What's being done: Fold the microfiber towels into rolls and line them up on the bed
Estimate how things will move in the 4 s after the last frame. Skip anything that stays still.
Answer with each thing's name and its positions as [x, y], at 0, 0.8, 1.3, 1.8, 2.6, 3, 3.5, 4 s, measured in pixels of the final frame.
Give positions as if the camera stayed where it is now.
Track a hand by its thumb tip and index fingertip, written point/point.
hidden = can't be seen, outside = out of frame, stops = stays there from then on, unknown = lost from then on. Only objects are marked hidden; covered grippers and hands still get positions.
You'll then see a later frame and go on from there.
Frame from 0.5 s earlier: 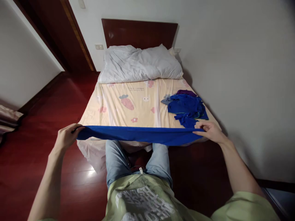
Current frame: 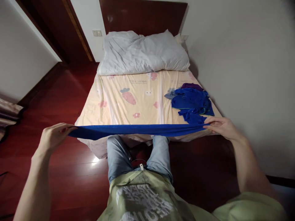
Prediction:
blue microfiber towel with white tag: [139, 130] [133, 96] [135, 118] [135, 122] [134, 123] [134, 121] [134, 119] [135, 117]
left hand: [73, 127]/[75, 127] [80, 92]/[80, 91] [101, 130]/[104, 129] [103, 123]/[102, 124] [104, 108]/[103, 108] [104, 106]/[104, 106] [106, 107]/[104, 104] [113, 121]/[110, 116]
right hand: [203, 128]/[205, 126] [188, 92]/[190, 92] [171, 127]/[169, 127] [172, 120]/[169, 118] [162, 105]/[163, 106] [164, 103]/[164, 104] [162, 101]/[164, 100] [159, 117]/[160, 113]

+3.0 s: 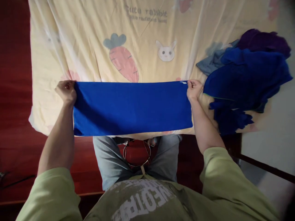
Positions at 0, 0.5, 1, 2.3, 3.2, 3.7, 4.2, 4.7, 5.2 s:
blue microfiber towel with white tag: [132, 109] [132, 107] [134, 106] [134, 106] [134, 106] [133, 108] [136, 107] [149, 125] hidden
left hand: [72, 83]/[72, 81] [77, 87]/[70, 80] [95, 118]/[89, 108] [117, 160]/[112, 149] [122, 139]/[125, 135] [135, 83]/[135, 82] [138, 81]/[137, 82] unknown
right hand: [189, 80]/[188, 81] [189, 80]/[192, 76] [175, 112]/[178, 102] [157, 140]/[156, 133] [139, 131]/[136, 130] [137, 129]/[136, 128] [139, 133]/[138, 133] [223, 163]/[207, 158] unknown

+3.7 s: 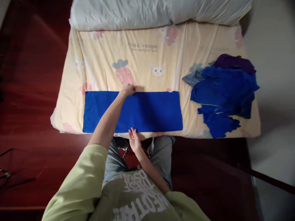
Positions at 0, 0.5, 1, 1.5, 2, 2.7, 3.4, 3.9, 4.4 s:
blue microfiber towel with white tag: [133, 112] [134, 110] [135, 112] [96, 117] [76, 167] [130, 124] [133, 116] stops
left hand: [134, 92]/[134, 91] [136, 90]/[135, 91] [105, 54]/[103, 65] unknown
right hand: [135, 129]/[134, 129] [136, 131]/[134, 131] [179, 133]/[176, 137] unknown

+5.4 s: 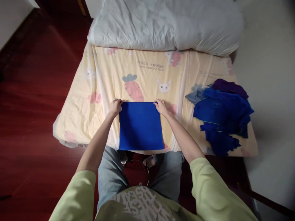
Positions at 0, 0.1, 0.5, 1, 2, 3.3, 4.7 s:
blue microfiber towel with white tag: [141, 126] [141, 126] [141, 126] [140, 118] [139, 113] [139, 113] [138, 118]
left hand: [122, 103]/[123, 104] [122, 103]/[123, 104] [122, 104]/[122, 104] [124, 94]/[125, 94] [138, 128]/[137, 118] [117, 139]/[124, 132] [119, 136]/[120, 136]
right hand: [153, 103]/[152, 104] [153, 103]/[152, 104] [152, 102]/[154, 103] [157, 96]/[157, 98] [144, 126]/[145, 115] [159, 139]/[152, 134] [161, 139]/[163, 142]

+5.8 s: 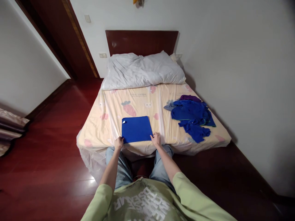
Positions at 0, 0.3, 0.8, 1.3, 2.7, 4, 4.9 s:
blue microfiber towel with white tag: [137, 130] [137, 129] [137, 129] [138, 133] [138, 133] [138, 133] [138, 136]
left hand: [123, 138]/[123, 139] [124, 139]/[126, 137] [124, 142]/[127, 138] [121, 147]/[126, 142] [123, 139]/[123, 140] [123, 144]/[127, 139] [122, 139]/[122, 141]
right hand: [151, 134]/[152, 135] [151, 138]/[147, 136] [151, 138]/[146, 135] [154, 145]/[148, 140] [151, 136]/[152, 138] [153, 142]/[148, 137] [152, 138]/[153, 141]

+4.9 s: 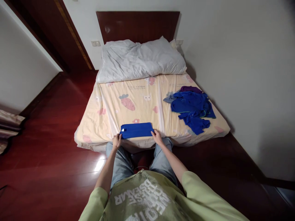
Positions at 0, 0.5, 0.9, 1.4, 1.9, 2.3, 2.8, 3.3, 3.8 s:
blue microfiber towel with white tag: [137, 130] [137, 131] [136, 130] [137, 133] [136, 131] [136, 131] [137, 131] [137, 130] [128, 128]
left hand: [121, 134]/[121, 136] [122, 134]/[121, 133] [124, 138]/[126, 131] [121, 140]/[125, 135] [121, 133]/[121, 134] [121, 131]/[120, 132] [122, 132]/[122, 129] [123, 134]/[127, 129] [115, 140]/[119, 136]
right hand: [152, 131]/[153, 134] [151, 131]/[151, 130] [150, 136]/[146, 130] [153, 138]/[147, 133] [151, 131]/[150, 128] [150, 128]/[149, 127] [150, 129]/[149, 126] [150, 132]/[147, 128] [140, 120]/[136, 119]

